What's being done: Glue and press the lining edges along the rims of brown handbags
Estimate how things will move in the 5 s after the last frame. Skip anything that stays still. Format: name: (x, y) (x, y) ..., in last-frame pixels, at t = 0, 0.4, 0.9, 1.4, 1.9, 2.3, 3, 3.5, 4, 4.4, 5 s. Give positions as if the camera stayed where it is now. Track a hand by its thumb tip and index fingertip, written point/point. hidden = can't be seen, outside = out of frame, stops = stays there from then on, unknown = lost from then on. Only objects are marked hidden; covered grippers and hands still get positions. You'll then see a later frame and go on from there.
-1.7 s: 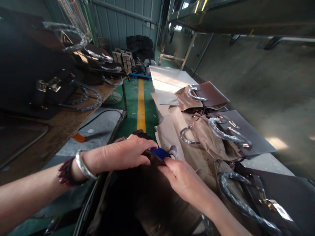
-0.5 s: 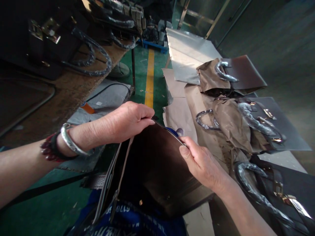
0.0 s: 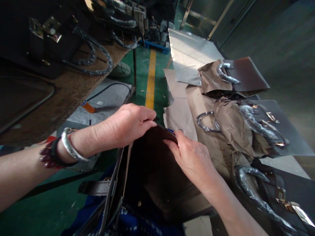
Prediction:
brown handbag with fabric lining: (155, 176) (154, 174) (150, 165) (157, 164) (174, 129) (183, 134) (163, 172) (162, 173) (168, 180) (168, 180) (171, 181)
left hand: (154, 123)/(145, 128) (152, 122)/(143, 127) (157, 121)/(158, 115) (122, 187)/(118, 146) (121, 95)/(130, 89) (158, 67)/(136, 78) (164, 134)/(162, 135) (163, 130)/(165, 133) (165, 135)/(162, 142) (165, 135)/(157, 141) (171, 135)/(161, 140)
right hand: (165, 140)/(173, 142) (166, 137)/(171, 142) (161, 129)/(163, 137) (177, 125)/(179, 143) (214, 110)/(212, 135) unknown

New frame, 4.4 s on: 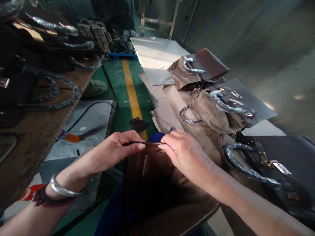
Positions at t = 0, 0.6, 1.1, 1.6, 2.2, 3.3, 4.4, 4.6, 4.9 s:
brown handbag with fabric lining: (162, 187) (165, 186) (164, 189) (164, 184) (171, 188) (166, 191) (166, 186) (166, 190) (167, 188)
left hand: (147, 146)/(143, 153) (154, 143)/(148, 150) (156, 145)/(149, 153) (162, 149)/(154, 149) (164, 151)/(165, 156) (165, 150)/(168, 153) (169, 153)/(167, 157) (178, 160)/(178, 149) (181, 154)/(182, 159)
right hand: (161, 145)/(165, 150) (174, 149)/(176, 149) (174, 146)/(173, 143) (172, 145)/(172, 149) (183, 157)/(185, 150) (194, 155)/(191, 157) (187, 150)/(184, 154) (187, 150)/(186, 157) (189, 153)/(188, 160)

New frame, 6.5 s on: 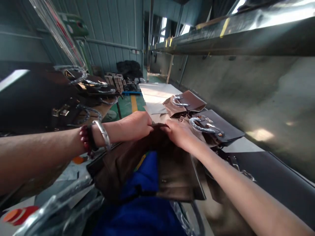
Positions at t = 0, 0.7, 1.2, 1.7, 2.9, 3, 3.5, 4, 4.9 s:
brown handbag with fabric lining: (153, 161) (149, 191) (144, 189) (142, 191) (146, 190) (146, 190) (146, 191) (148, 187) (148, 197)
left hand: (150, 129)/(146, 135) (148, 163)/(145, 169) (145, 161)/(145, 167) (150, 160)/(148, 164) (152, 162)/(152, 170) (152, 162)/(152, 169) (151, 163)/(152, 169) (152, 162)/(151, 168) (149, 160)/(153, 160)
right hand: (163, 127)/(165, 130) (161, 158)/(163, 158) (154, 157)/(154, 157) (153, 157)/(154, 161) (161, 164)/(161, 164) (162, 162)/(165, 167) (162, 163)/(168, 168) (162, 163)/(167, 167) (169, 171)/(172, 173)

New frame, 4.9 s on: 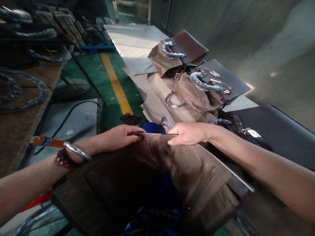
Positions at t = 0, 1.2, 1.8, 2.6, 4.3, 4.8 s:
brown handbag with fabric lining: (150, 177) (160, 174) (159, 174) (152, 174) (138, 175) (144, 177)
left hand: (143, 137)/(148, 134) (154, 137)/(156, 134) (155, 133)/(152, 135) (156, 135)/(151, 125) (148, 133)/(142, 140) (153, 134)/(150, 140)
right hand: (171, 146)/(175, 147) (167, 141)/(167, 143) (164, 138)/(164, 142) (161, 136)/(168, 142) (156, 134)/(158, 141) (185, 162)/(184, 167)

